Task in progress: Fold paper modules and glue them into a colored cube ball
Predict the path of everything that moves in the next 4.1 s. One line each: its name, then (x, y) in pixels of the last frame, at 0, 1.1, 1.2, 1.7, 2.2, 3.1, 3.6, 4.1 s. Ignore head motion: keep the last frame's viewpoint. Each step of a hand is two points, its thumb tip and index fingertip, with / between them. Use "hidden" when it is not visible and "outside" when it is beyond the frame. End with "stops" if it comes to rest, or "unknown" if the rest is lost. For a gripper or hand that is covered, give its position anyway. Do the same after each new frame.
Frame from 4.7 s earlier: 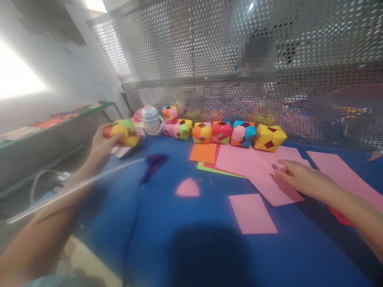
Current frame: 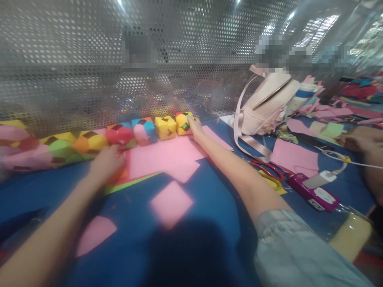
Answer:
long pink paper sheet: (178, 166) (178, 166) (178, 166) (178, 166) (178, 166) (165, 165) (155, 178) (165, 181)

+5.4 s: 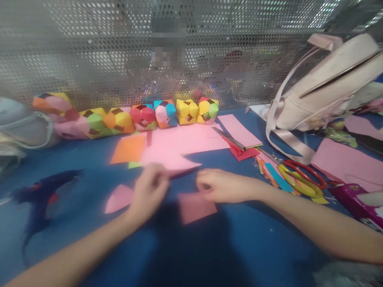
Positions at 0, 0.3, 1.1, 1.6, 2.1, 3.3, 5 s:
small pink paper square: (196, 206) (202, 146) (192, 153) (191, 155) (190, 153) (181, 164) (170, 166)
long pink paper sheet: (168, 160) (179, 164) (217, 223) (215, 224) (215, 224) (215, 224) (209, 223)
left hand: (164, 176)/(166, 178) (171, 190)/(175, 190) (181, 202)/(187, 202) (128, 200)/(138, 195) (122, 143)/(124, 139) (164, 157)/(163, 149) (158, 164)/(159, 160)
right hand: (208, 197)/(208, 199) (207, 158)/(209, 156) (202, 156)/(197, 147) (201, 154)/(199, 151) (200, 154)/(197, 147) (194, 157)/(193, 155) (200, 182)/(200, 178)

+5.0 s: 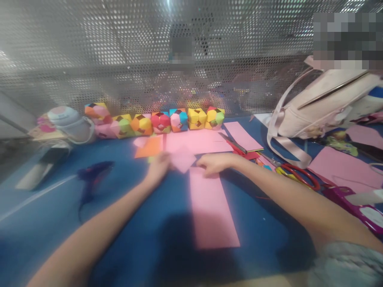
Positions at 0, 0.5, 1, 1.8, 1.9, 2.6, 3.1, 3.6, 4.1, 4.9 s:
small pink paper square: (183, 160) (197, 178) (199, 186) stops
long pink paper sheet: (212, 206) (186, 139) (182, 148) (185, 156) (184, 156) (187, 142) (195, 141) stops
pink-topped stack of paper strips: (242, 136) (242, 136) (242, 136) (242, 136) (242, 136) (242, 136) (235, 129) (241, 135) stops
left hand: (171, 160)/(172, 157) (186, 172)/(187, 171) unknown
right hand: (206, 177)/(206, 173) (204, 139)/(208, 142) (200, 142)/(203, 147) (199, 148)/(196, 144) (199, 147)/(194, 145) (198, 132)/(196, 132) (236, 135)/(237, 135) (238, 140)/(247, 137) (236, 140)/(245, 135) (241, 140)/(244, 134)

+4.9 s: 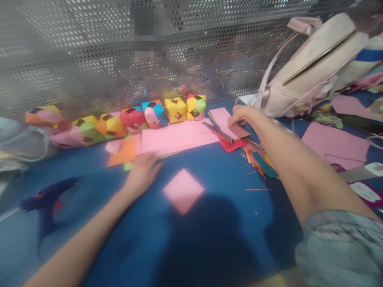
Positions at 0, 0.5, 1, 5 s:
pink-topped stack of paper strips: (227, 124) (229, 124) (229, 122) (216, 184)
red paper squares: (232, 144) (232, 144) (232, 144) (167, 172)
red-handled scissors: (251, 143) (251, 143) (251, 143) (266, 141)
left hand: (160, 163)/(161, 162) (161, 164)/(161, 161) (160, 164)/(160, 160) (154, 167)/(154, 156)
right hand: (227, 129)/(230, 122) (226, 130)/(233, 123) (231, 134)/(234, 128) (212, 144)/(208, 137)

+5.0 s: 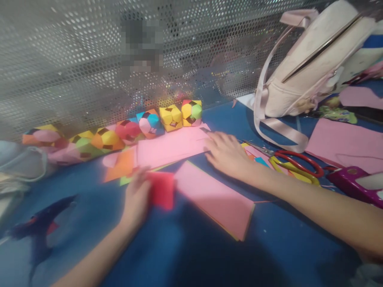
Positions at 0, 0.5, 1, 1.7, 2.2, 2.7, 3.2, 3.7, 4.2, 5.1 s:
red paper squares: (160, 190) (163, 190) (163, 189) (166, 190) (168, 185) (163, 193) (167, 197) (173, 199) (174, 196) (165, 176)
small pink paper square: (202, 132) (202, 132) (201, 129) (207, 127) (200, 129) (169, 179) (170, 181) (174, 185) (179, 182) (160, 175)
red-handled scissors: (267, 151) (260, 146) (262, 151) stops
left hand: (151, 181)/(150, 168) (153, 180)/(151, 169) (154, 180)/(152, 169) (155, 180)/(152, 170) (156, 180)/(151, 166) (155, 176)/(162, 175) (159, 183)/(164, 179) (163, 181)/(168, 179) (162, 180)/(168, 176) (157, 184)/(145, 168)
right hand: (210, 153)/(207, 144) (231, 135)/(232, 132) (196, 136)/(201, 133) (197, 137)/(196, 136) (205, 132)/(206, 133) (178, 194)/(183, 201) (180, 170)/(177, 165) (179, 166)/(172, 167) (182, 161)/(180, 164) (174, 177)/(168, 177)

